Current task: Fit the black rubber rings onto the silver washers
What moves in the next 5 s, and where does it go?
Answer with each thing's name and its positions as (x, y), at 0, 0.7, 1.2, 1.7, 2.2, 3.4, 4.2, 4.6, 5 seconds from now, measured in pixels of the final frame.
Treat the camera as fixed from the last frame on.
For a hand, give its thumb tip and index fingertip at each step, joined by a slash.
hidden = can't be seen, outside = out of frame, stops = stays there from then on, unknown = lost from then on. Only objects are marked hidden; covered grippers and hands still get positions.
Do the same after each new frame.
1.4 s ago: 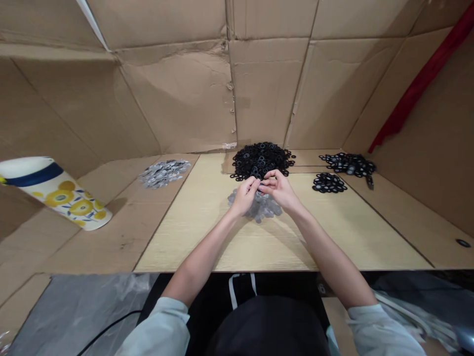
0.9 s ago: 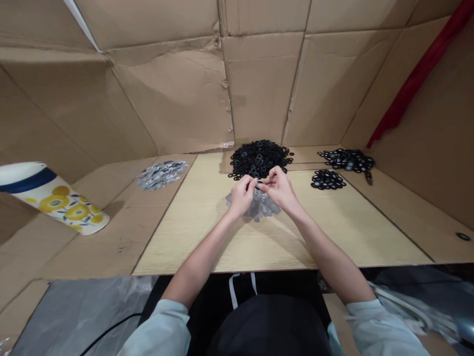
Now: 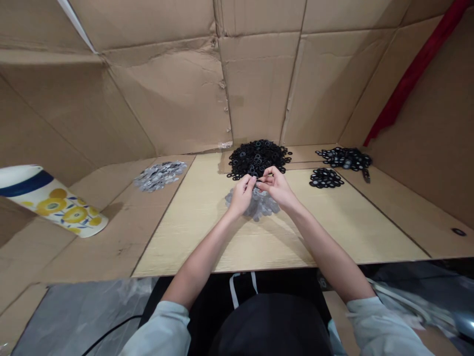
left hand: (256, 177)/(253, 189) (257, 182)/(257, 189) (257, 178)/(253, 188) (260, 180)/(260, 189) (259, 182)/(260, 187) (260, 183)/(262, 185) (255, 180)/(254, 190) stops
right hand: (255, 184)/(265, 176) (257, 183)/(267, 175) (257, 183)/(268, 173) (260, 179)/(271, 173) (261, 183)/(270, 175) (259, 178)/(267, 173) (255, 183)/(267, 177) (257, 182)/(270, 176) (261, 174)/(269, 175)

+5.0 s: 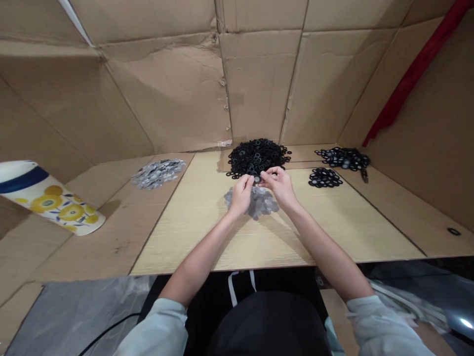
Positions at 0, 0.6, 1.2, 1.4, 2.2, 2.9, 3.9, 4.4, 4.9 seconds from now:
left hand: (253, 177)/(253, 187) (257, 180)/(256, 181) (260, 182)/(259, 182) (258, 182)/(258, 183) (257, 182)/(258, 183) (258, 183)/(259, 182) (255, 182)/(257, 181) (254, 181)/(252, 176) (258, 179)/(254, 178)
right hand: (260, 172)/(269, 174) (257, 180)/(256, 176) (258, 182)/(257, 177) (257, 182)/(257, 177) (255, 183)/(257, 178) (258, 181)/(266, 176) (257, 183)/(266, 176) (257, 178)/(259, 175) (260, 180)/(257, 178)

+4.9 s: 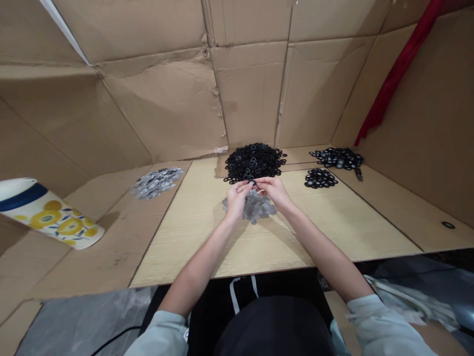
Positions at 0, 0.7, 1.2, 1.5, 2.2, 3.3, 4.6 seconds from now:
right hand: (256, 184)/(253, 182) (253, 186)/(249, 182) (255, 187)/(251, 184) (253, 187)/(256, 181) (253, 185)/(259, 176) stops

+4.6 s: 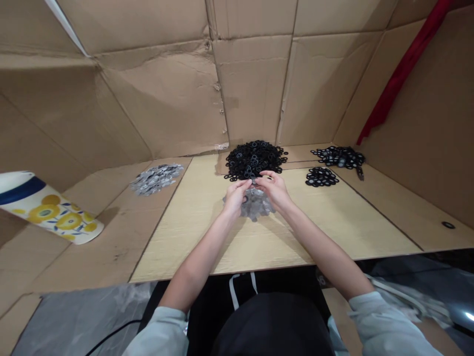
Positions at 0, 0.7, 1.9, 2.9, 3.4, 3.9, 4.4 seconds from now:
black rubber ring with silver washer: (253, 181) (254, 184) (254, 185) (279, 176) hidden hidden hidden
left hand: (254, 180)/(253, 183) (253, 184)/(256, 184) (255, 189)/(256, 189) (258, 194)/(252, 183) (258, 195)/(253, 183) (255, 194)/(251, 181) (252, 184)/(245, 176)
right hand: (255, 180)/(261, 174) (252, 188)/(256, 180) (257, 189)/(255, 181) (276, 180)/(276, 178) (274, 186)/(272, 183) (269, 187)/(265, 179) (249, 194)/(246, 187)

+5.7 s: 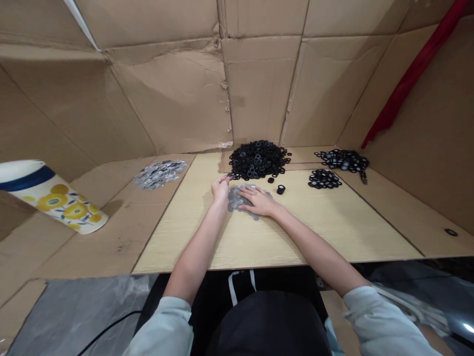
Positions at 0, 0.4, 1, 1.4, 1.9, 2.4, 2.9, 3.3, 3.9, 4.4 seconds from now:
black rubber ring: (229, 178) (240, 182) (247, 182) (250, 183) (252, 183) stops
left hand: (230, 178)/(231, 176) (241, 180)/(239, 179) (248, 181)/(247, 179) (250, 183)/(250, 180) (257, 185)/(252, 181) (255, 183)/(251, 180) (256, 184)/(252, 181) (256, 184)/(252, 181) (255, 183)/(251, 180) (255, 182)/(255, 183)
right hand: (239, 208)/(236, 192) (248, 200)/(245, 198) (253, 189)/(253, 189) (256, 186)/(253, 187) (256, 186)/(254, 187) (257, 184)/(256, 186) stops

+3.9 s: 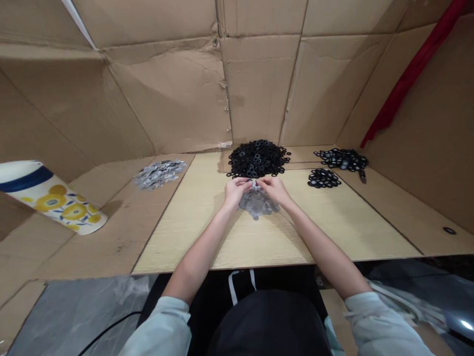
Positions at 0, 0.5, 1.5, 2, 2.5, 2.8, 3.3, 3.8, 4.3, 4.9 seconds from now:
left hand: (255, 183)/(250, 180) (254, 181)/(254, 182) (257, 182)/(255, 181) (258, 184)/(257, 182) (257, 185)/(258, 181) (259, 184)/(258, 182) (254, 179)/(253, 189) (256, 183)/(257, 191) stops
right hand: (258, 183)/(255, 185) (257, 183)/(257, 184) (255, 183)/(262, 179) (256, 183)/(264, 177) (258, 188)/(264, 178) (256, 186)/(260, 177) (254, 183)/(261, 177) (257, 187)/(266, 179) (258, 183)/(264, 175) (259, 182)/(268, 176)

